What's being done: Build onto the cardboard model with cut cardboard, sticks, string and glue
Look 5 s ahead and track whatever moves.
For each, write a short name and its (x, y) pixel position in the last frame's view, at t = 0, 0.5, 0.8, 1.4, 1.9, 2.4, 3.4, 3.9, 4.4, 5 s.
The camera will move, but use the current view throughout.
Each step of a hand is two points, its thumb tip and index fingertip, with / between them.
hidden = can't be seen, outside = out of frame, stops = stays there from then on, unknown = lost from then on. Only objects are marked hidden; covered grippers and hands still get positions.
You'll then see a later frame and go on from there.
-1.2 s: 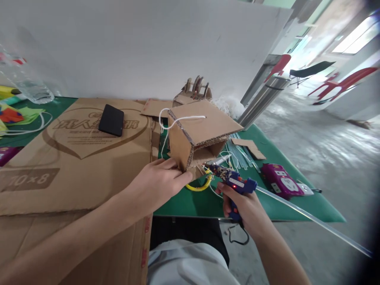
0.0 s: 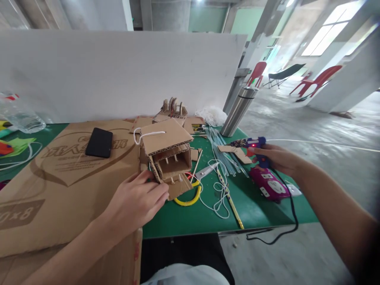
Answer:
cardboard house model with white string: (168, 156) (170, 159) (170, 160) (168, 156) (162, 156) (163, 156) (156, 157) (157, 157) (153, 155) (147, 158)
blue hot glue gun: (254, 146) (244, 144) (240, 143) (244, 146) stops
left hand: (163, 190)/(161, 197) (159, 188)/(159, 195) (157, 189)/(160, 195) (162, 189)/(161, 196) (161, 190)/(159, 197) (163, 191)/(160, 198) (159, 190)/(157, 198) (149, 190)/(151, 196) (147, 191)/(150, 194) (186, 208)/(207, 206)

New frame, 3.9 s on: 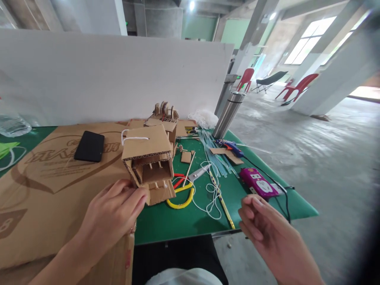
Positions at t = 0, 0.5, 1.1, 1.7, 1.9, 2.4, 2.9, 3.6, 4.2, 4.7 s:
cardboard house model with white string: (148, 161) (145, 158) (138, 161) stops
left hand: (141, 194)/(142, 201) (139, 196)/(141, 198) (177, 211)/(198, 208) (183, 200)/(182, 204) (179, 200)/(176, 204) (187, 213)/(182, 212) (195, 236)/(193, 243) (181, 215)/(176, 236) (189, 221)/(190, 216) (172, 206)/(171, 215)
right hand: (252, 199)/(245, 204) (243, 200)/(239, 210) (200, 228)/(198, 247) (205, 235)/(202, 254) (222, 216)/(219, 229) (225, 202)/(221, 211) (210, 199)/(201, 207) (224, 188)/(197, 192) (222, 194)/(188, 192) (233, 189)/(195, 185)

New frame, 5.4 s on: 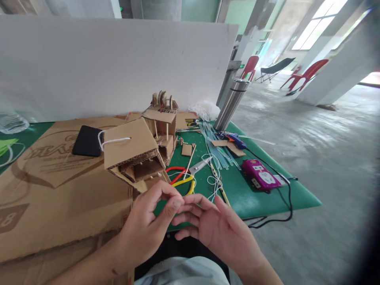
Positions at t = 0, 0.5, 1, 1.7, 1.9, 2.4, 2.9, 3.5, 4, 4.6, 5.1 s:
left hand: (177, 196)/(178, 205) (186, 209)/(188, 213) (186, 214)/(189, 218) (178, 215)/(181, 218) (174, 212)/(177, 213) (186, 207)/(189, 208) (189, 210)/(187, 194) (166, 214)/(178, 205) (174, 216)/(178, 223) (173, 203)/(180, 203) (173, 205)/(180, 199)
right hand: (213, 193)/(186, 202) (191, 210)/(174, 213) (193, 198)/(185, 201) (204, 185)/(195, 189) (202, 190)/(196, 192) (180, 214)/(182, 224) (175, 220)/(172, 228) (202, 197)/(199, 204) (204, 197)/(200, 207) (188, 207)/(180, 206) (195, 208)/(186, 199)

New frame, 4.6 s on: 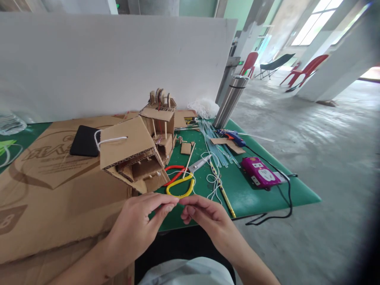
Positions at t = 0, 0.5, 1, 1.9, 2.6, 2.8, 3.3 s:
left hand: (172, 203)/(179, 202) (172, 204)/(179, 198) (179, 214)/(190, 199) (191, 213)/(207, 210) (194, 216)/(200, 212) (190, 215)/(197, 211) (182, 218)/(193, 210)
right hand: (187, 206)/(179, 205) (194, 207)/(184, 198) (184, 203)/(180, 209) (202, 231)/(202, 243) (193, 230)/(191, 245) (192, 231)/(192, 245) (198, 208)/(194, 211)

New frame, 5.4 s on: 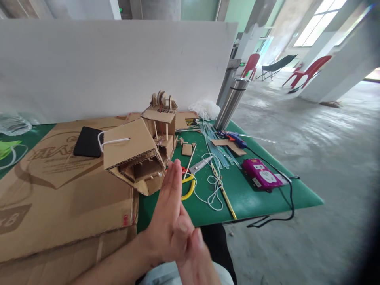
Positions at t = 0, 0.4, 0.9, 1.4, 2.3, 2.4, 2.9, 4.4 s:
left hand: (190, 225)/(183, 165) outside/(211, 211) (204, 266)/(203, 220) (184, 201)/(190, 196) (165, 184)/(171, 193) (167, 184)/(173, 195) (196, 208)/(181, 230) (141, 188)/(132, 181)
right hand: (192, 225)/(167, 198) (219, 182)/(188, 174) (232, 177)/(194, 168) (221, 181)/(186, 177) (205, 192)/(200, 195) (205, 193)/(200, 196) (189, 227)/(186, 218) (245, 241)/(231, 226)

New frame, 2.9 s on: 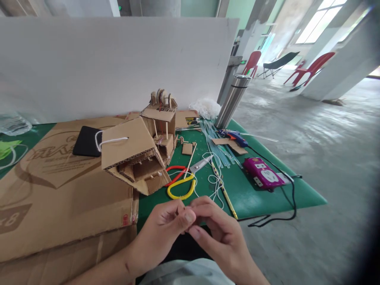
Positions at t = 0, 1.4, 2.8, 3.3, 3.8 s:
cardboard house model with white string: (134, 155) (135, 156) hidden (138, 163) (138, 163)
left hand: (197, 209)/(181, 230) (140, 187)/(132, 180) unknown
right hand: (189, 228)/(186, 219) (246, 242)/(232, 226) (178, 183)/(175, 189) (194, 170)/(190, 172) (167, 193)/(154, 187)

